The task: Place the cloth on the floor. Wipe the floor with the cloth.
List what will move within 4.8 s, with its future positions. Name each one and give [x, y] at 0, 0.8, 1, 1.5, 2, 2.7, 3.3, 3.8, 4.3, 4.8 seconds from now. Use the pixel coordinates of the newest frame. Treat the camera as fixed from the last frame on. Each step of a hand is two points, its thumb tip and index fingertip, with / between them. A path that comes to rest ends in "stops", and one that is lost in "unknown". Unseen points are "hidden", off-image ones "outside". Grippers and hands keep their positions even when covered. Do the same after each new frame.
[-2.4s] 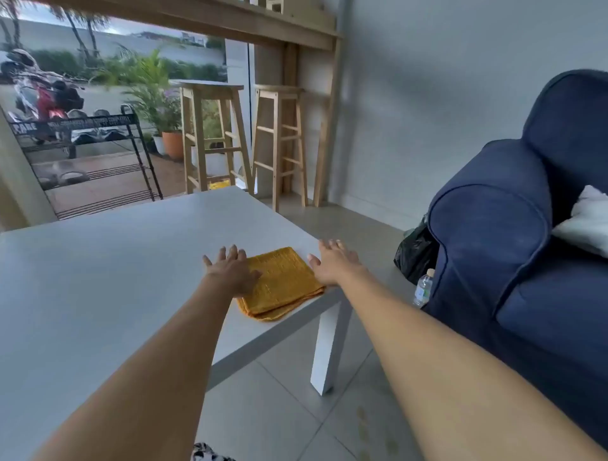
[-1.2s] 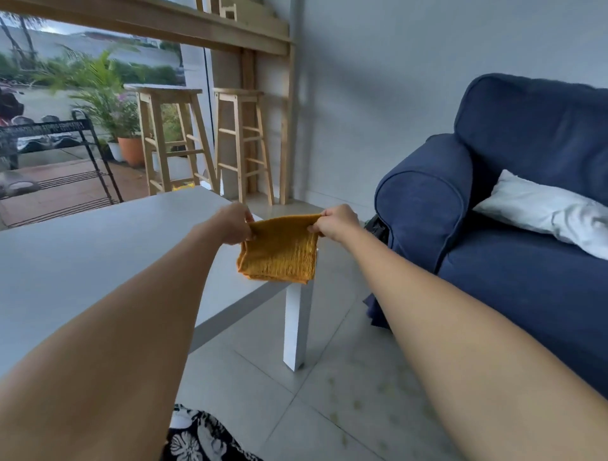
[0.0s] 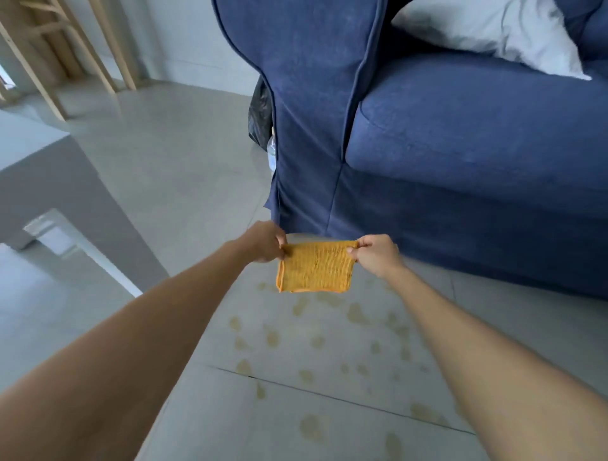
folded orange cloth: [316, 266] [325, 279] [321, 279] [327, 268] [281, 272] [283, 281] [299, 289] [290, 324] [270, 365] [325, 383]
left hand: [286, 255]/[284, 248] [291, 259]/[295, 252] [278, 257]/[280, 253] [238, 262]/[229, 246] [232, 265]/[230, 249] [230, 278]/[228, 261] [202, 332]/[203, 312] [201, 334]/[202, 312] [209, 335]/[210, 316] [278, 338]/[283, 319]
right hand: [348, 250]/[354, 256] [351, 263]/[349, 256] [321, 266]/[325, 254] [311, 266]/[317, 247] [262, 274]/[268, 251] [261, 284]/[271, 259] [277, 284]/[295, 268] [267, 331]/[271, 303] [246, 375]/[252, 341] [300, 388]/[312, 354]

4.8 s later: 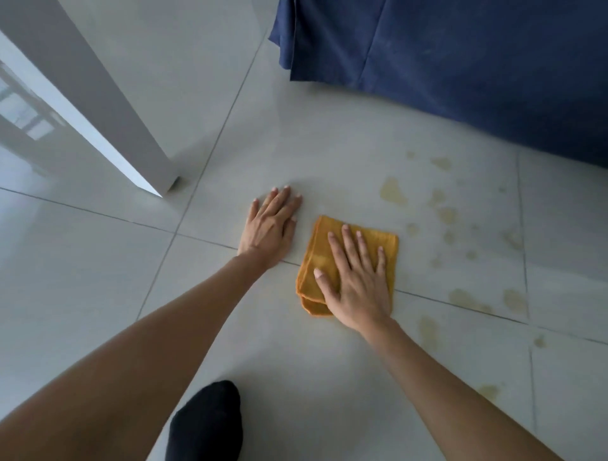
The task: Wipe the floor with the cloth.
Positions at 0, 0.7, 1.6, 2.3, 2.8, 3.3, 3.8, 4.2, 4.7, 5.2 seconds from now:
folded orange cloth: [348, 268] [449, 315] [529, 292] [511, 218] [472, 228] [460, 170] [361, 129] [284, 110] [351, 137] [484, 165]
left hand: [291, 214]/[297, 194] [338, 209]/[341, 184] [340, 213]/[343, 185] [341, 212]/[343, 184] [324, 207]/[318, 180] [295, 203]/[292, 173] [295, 202]/[291, 172] [296, 200]/[292, 170] [340, 197]/[339, 170] [357, 202]/[352, 173]
right hand: [319, 270]/[334, 236] [421, 314]/[432, 279] [501, 281]/[518, 260] [485, 207]/[505, 190] [446, 226]/[455, 199] [436, 159]/[456, 143] [337, 122]/[354, 100] [259, 107]/[270, 82] [328, 138]/[334, 110] [461, 160]/[475, 137]

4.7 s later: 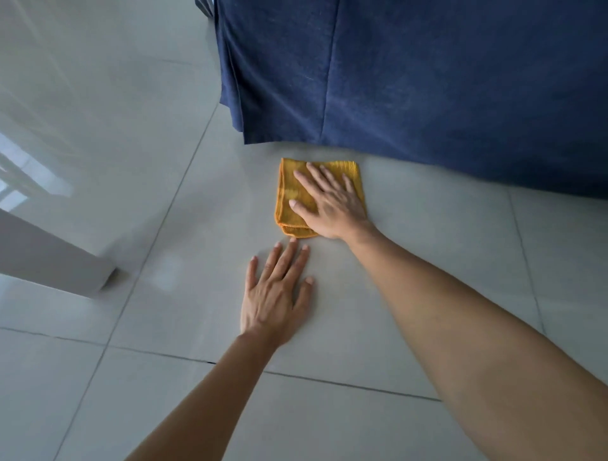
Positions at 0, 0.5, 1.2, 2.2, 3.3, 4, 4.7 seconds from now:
folded orange cloth: [320, 197] [475, 212] [501, 259] [236, 203] [509, 266] [563, 326] [361, 259]
left hand: [309, 275]/[306, 240] [330, 279]/[323, 242] [257, 349]/[243, 302] [255, 345]/[242, 296] [320, 339]/[307, 291] [306, 352]/[293, 299] [242, 408]/[212, 346]
right hand: [293, 200]/[298, 169] [447, 209]/[459, 182] [469, 251]/[486, 226] [201, 211]/[207, 177] [478, 264]/[489, 231] [527, 309]/[547, 285] [327, 255]/[347, 223]

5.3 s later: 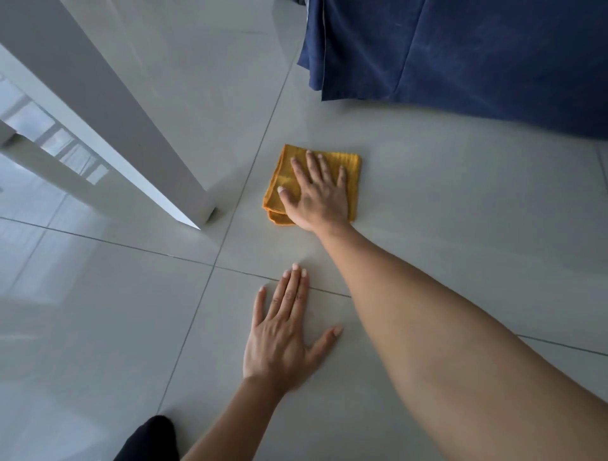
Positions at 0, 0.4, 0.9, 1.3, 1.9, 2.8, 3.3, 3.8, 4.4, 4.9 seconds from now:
folded orange cloth: [313, 185] [351, 216] [535, 243] outside [604, 321] [335, 248] [329, 288] [484, 298] outside outside
left hand: [336, 322]/[303, 271] [337, 325]/[302, 269] [338, 327]/[302, 270] [337, 327]/[303, 271] [340, 327]/[302, 268] [285, 326]/[254, 264] [293, 343]/[251, 266] [382, 387]/[337, 303] [383, 389]/[337, 303] [329, 424]/[280, 339]
right hand: [282, 187]/[296, 156] [321, 223]/[327, 187] [496, 243]/[512, 209] outside [562, 308]/[584, 277] [298, 250]/[316, 211] [293, 299]/[303, 252] [445, 303]/[456, 257] outside [594, 357]/outside

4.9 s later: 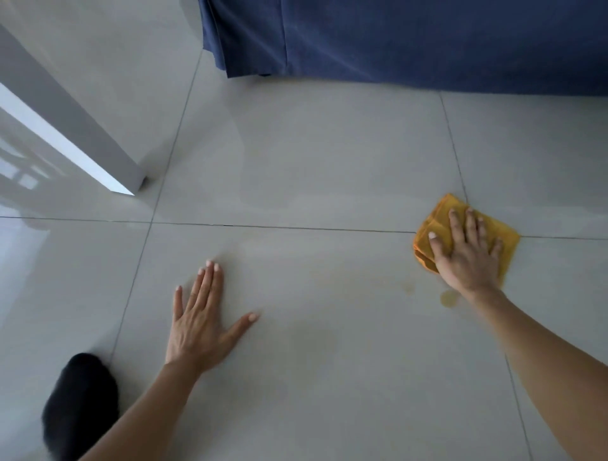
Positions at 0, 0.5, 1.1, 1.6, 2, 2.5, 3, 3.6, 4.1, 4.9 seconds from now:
folded orange cloth: [465, 241] [319, 219] [229, 261] [333, 247] [443, 238] [497, 292] [364, 286] [401, 317] [437, 323] [278, 291]
left hand: [254, 311]/[212, 265] [225, 324]/[168, 292] [227, 323]/[169, 288] [262, 329]/[228, 283] [295, 333]/[258, 287] [294, 333]/[257, 286] [277, 323]/[258, 286] [250, 345]/[241, 304] [188, 356]/[169, 315] [159, 354]/[156, 316]
right hand: [434, 235]/[455, 213] [288, 221]/[306, 192] [198, 278]/[202, 237] [304, 257]/[315, 220] [412, 239]/[428, 209] [463, 287]/[485, 261] [332, 292]/[346, 256] [368, 324]/[377, 285] [401, 322]/[423, 288] [242, 294]/[265, 257]

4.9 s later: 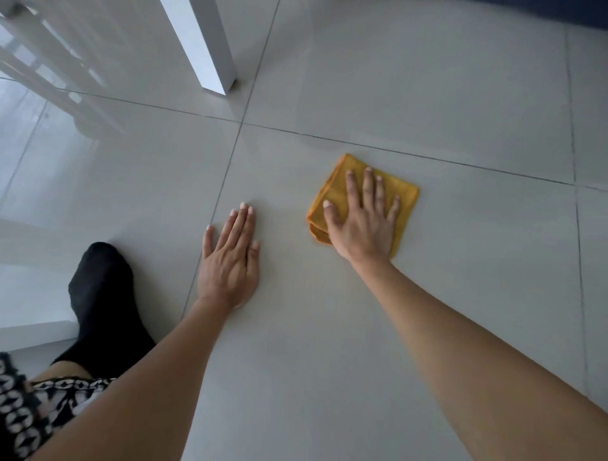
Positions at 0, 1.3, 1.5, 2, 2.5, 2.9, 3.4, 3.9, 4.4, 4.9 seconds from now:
folded orange cloth: [363, 207] [529, 305] [528, 331] [416, 300] [312, 296] [406, 338] [463, 414] [347, 383] [345, 388] [349, 412]
left hand: [253, 242]/[248, 210] [279, 281]/[271, 245] [264, 292]/[250, 254] [249, 287]/[245, 252] [249, 286]/[244, 252] [258, 331]/[250, 294] [261, 349]/[250, 308] [260, 346]/[254, 306] [316, 345]/[304, 327] [296, 373]/[305, 359]
right hand: [329, 204]/[353, 174] [491, 295]/[517, 268] [491, 315]/[522, 292] [381, 295]/[407, 264] [277, 306]/[290, 263] [371, 344]/[386, 300] [422, 403]/[453, 369] [309, 396]/[319, 344] [371, 346]/[369, 317] [417, 369]/[395, 354]

